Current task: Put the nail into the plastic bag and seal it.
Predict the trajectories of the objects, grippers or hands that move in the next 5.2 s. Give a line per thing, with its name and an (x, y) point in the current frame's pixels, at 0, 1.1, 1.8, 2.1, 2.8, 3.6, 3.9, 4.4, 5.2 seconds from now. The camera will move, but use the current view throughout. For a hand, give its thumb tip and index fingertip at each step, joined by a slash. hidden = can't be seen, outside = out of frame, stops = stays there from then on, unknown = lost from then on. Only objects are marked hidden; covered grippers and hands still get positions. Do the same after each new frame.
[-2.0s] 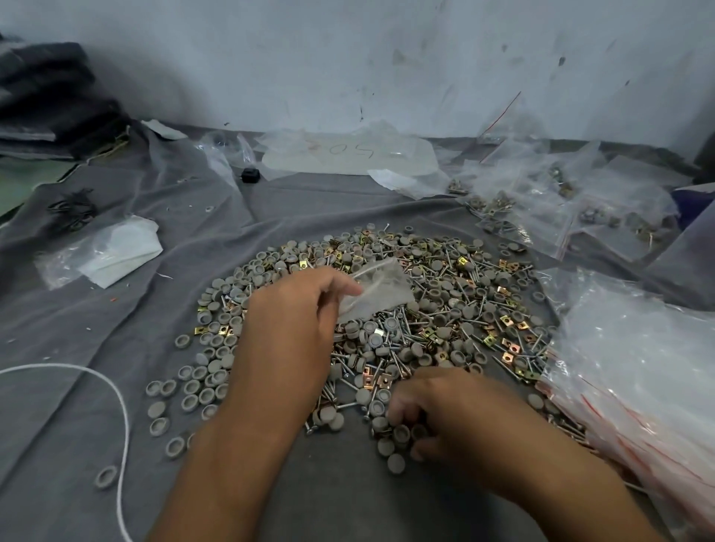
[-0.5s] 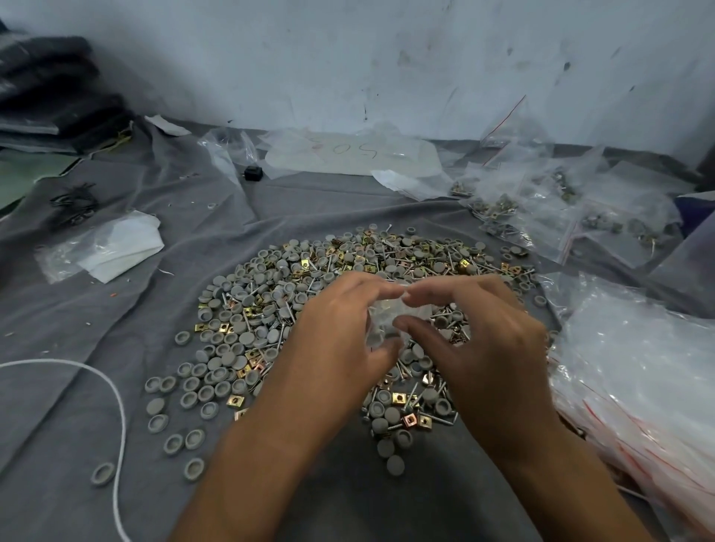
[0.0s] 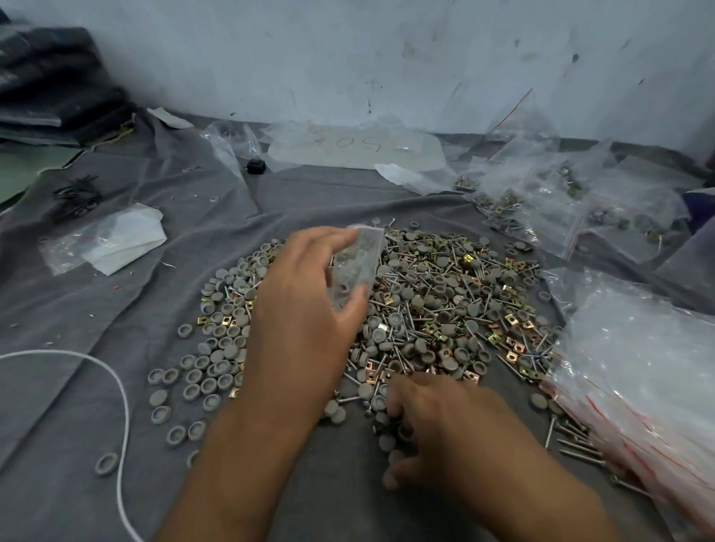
small clear zip bag: (355, 266) (384, 304) (384, 297) stops
grey plastic caps: (392, 450) (407, 297) hidden hidden hidden hidden hidden hidden hidden
left hand: (365, 288)/(353, 231) (394, 328)/(398, 273) (389, 322)/(396, 262) (393, 323)/(396, 262) (393, 326)/(398, 266) (393, 325)/(395, 263) (392, 324)/(394, 263) (401, 327)/(403, 271) (397, 324)/(398, 264)
right hand: (377, 468)/(385, 398) (412, 308)/(415, 287) (385, 409)/(398, 374) (394, 387)/(400, 368) (420, 392)/(408, 376) (405, 375)/(406, 375) (406, 351)/(413, 359) (410, 302)/(413, 283) (426, 406)/(412, 383)

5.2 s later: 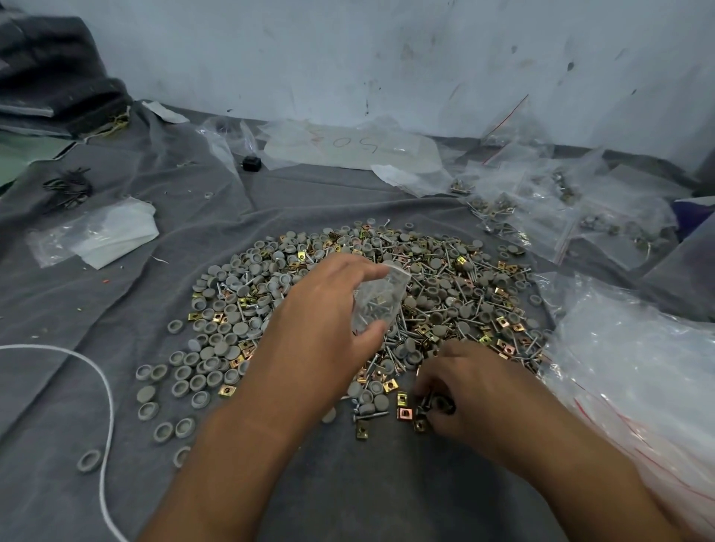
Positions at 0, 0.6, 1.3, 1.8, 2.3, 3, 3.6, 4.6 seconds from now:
steel nail: hidden (432, 425) (432, 425) (432, 425) (422, 426) (430, 314) (389, 298) hidden
left hand: (389, 324)/(391, 264) (387, 321)/(390, 262) (385, 321)/(388, 264) (396, 328)/(397, 270) (392, 325)/(396, 264) (389, 327)/(391, 268) (393, 324)/(396, 267) (374, 297)/(380, 257)
right hand: (416, 406)/(403, 382) (407, 392)/(407, 376) (424, 398)/(422, 374) (399, 302)/(394, 288) (425, 434)/(422, 387) (425, 320)/(420, 316) (389, 301)/(396, 285) (402, 406)/(397, 392)

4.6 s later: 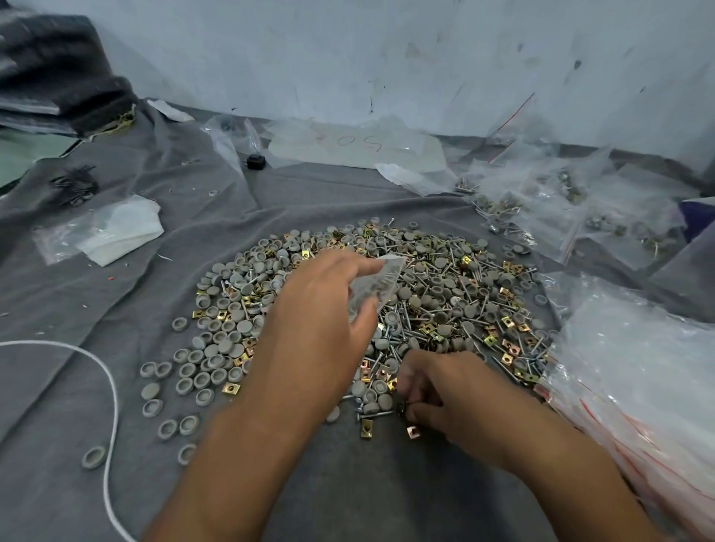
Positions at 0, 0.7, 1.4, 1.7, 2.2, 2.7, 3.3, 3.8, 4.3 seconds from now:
small clear zip bag: (377, 284) (380, 285) (384, 289) (383, 290) (380, 307) (381, 296) (384, 294) (382, 292) (383, 301)
square brass clips: (402, 406) (397, 389) (417, 420) (410, 396) (390, 305) hidden hidden hidden hidden
square brass clip: (366, 429) (366, 429) (366, 429) (366, 429) (366, 429) (366, 429) (367, 431) (366, 431) (404, 293)
left hand: (379, 295)/(385, 256) (382, 300)/(386, 258) (386, 306)/(392, 261) (385, 309)/(392, 262) (400, 329)/(402, 278) (383, 321)/(390, 269) (376, 307)/(388, 266) (374, 307)/(385, 266) (392, 325)/(396, 271)
right hand: (406, 406)/(401, 392) (389, 393)/(399, 388) (414, 420)/(414, 410) (409, 393)/(412, 392) (401, 300)/(400, 280) (397, 324)/(409, 319) (371, 431)/(355, 428) (358, 428)/(355, 427) (404, 299)/(410, 282)

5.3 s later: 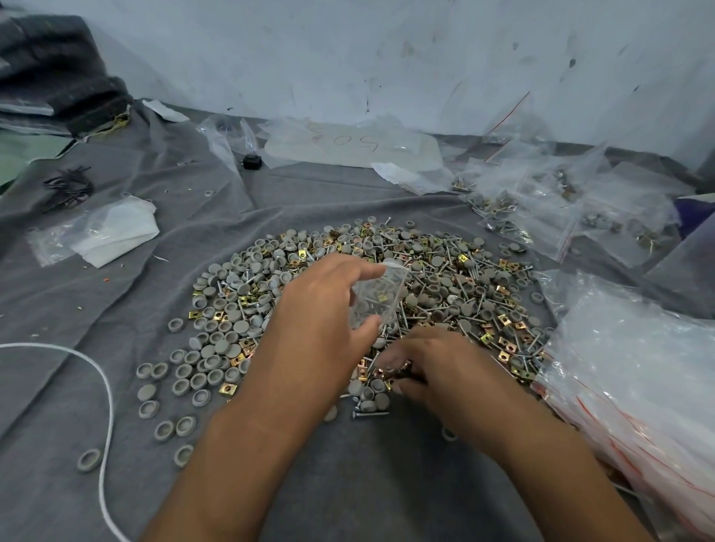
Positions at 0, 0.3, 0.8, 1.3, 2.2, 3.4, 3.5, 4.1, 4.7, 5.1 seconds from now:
small clear zip bag: (378, 294) (375, 294) (377, 295) (377, 295) (376, 299) (399, 305) (406, 314) (386, 308) (384, 307) (388, 314)
left hand: (381, 322)/(385, 263) (381, 318)/(384, 262) (380, 319)/(382, 264) (383, 318)/(386, 261) (389, 325)/(390, 268) (393, 280)/(385, 231) (389, 283)/(365, 227) (371, 266)/(345, 221) (365, 261)/(342, 222) (389, 279)/(364, 237)
right hand: (388, 380)/(371, 359) (384, 385)/(370, 360) (391, 363)/(396, 363) (385, 385)/(372, 368) (398, 298)/(405, 290) (458, 247)/(459, 219) (454, 246)/(450, 238) (451, 258)/(437, 260) (437, 260)/(421, 266) (409, 273)/(401, 270)

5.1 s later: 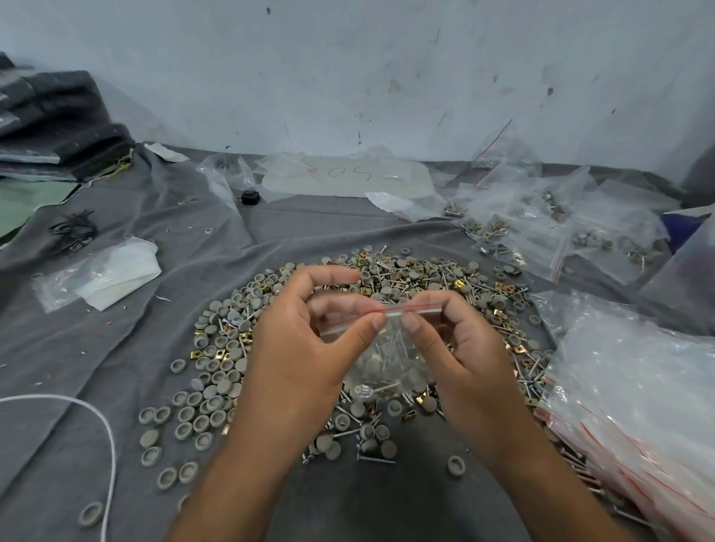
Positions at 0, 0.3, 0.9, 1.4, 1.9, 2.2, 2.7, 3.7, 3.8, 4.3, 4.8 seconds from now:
small clear zip bag: (385, 352) (382, 343) (386, 338) (400, 326) (390, 335) (390, 336) (395, 326) (401, 326) (407, 327) (382, 333) (469, 135)
left hand: (385, 318)/(359, 278) (387, 317)/(363, 275) (392, 315)/(369, 275) (373, 308)/(348, 272) (375, 311)/(350, 283) (386, 315)/(360, 283) (381, 313)/(346, 283) (382, 319)/(366, 275) (380, 320)/(376, 268) (363, 316)/(346, 262) (349, 289)/(320, 255)
right hand: (404, 311)/(396, 307) (414, 311)/(398, 311) (414, 312)/(402, 307) (432, 306)/(421, 302) (411, 309)/(433, 291) (401, 318)/(421, 290) (411, 312)/(439, 282) (420, 312)/(444, 283) (427, 312)/(447, 283) (366, 314)/(369, 309) (528, 122)/(529, 130)

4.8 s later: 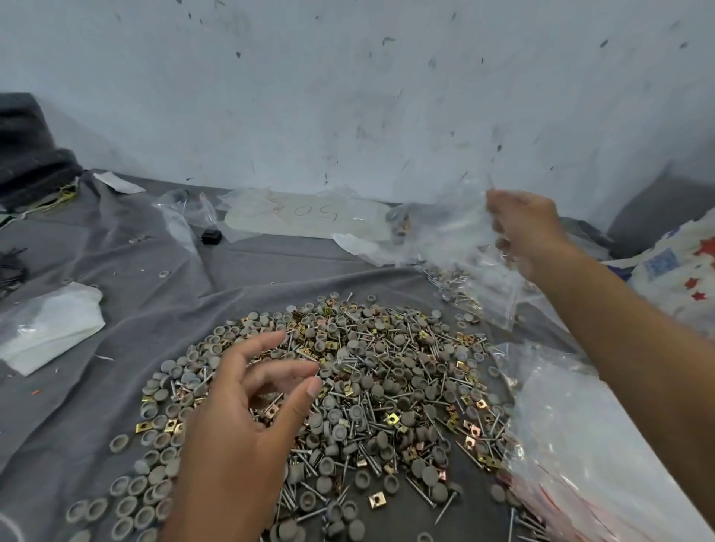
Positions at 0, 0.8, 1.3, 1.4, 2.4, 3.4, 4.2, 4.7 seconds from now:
small clear zip bag: (436, 221) (457, 257) (457, 257) (457, 257) hidden hidden hidden hidden
small clear zip bag: hidden hidden (648, 506) (649, 505) (321, 373) (326, 357) (314, 369) (312, 391)
left hand: (319, 377)/(289, 337) (336, 386)/(314, 345) (346, 394)/(329, 354) (348, 394)/(333, 355) (273, 348)/(276, 343) (295, 367)/(283, 372) (296, 379)/(300, 347) (326, 403)/(324, 356)
right hand: (484, 193)/(485, 201) (582, 457)/(578, 454) (606, 484)/(613, 451) (594, 456)/(607, 443) (360, 418)/(353, 402) (343, 384)/(356, 376) (322, 422)/(307, 404) (336, 385)/(329, 360)

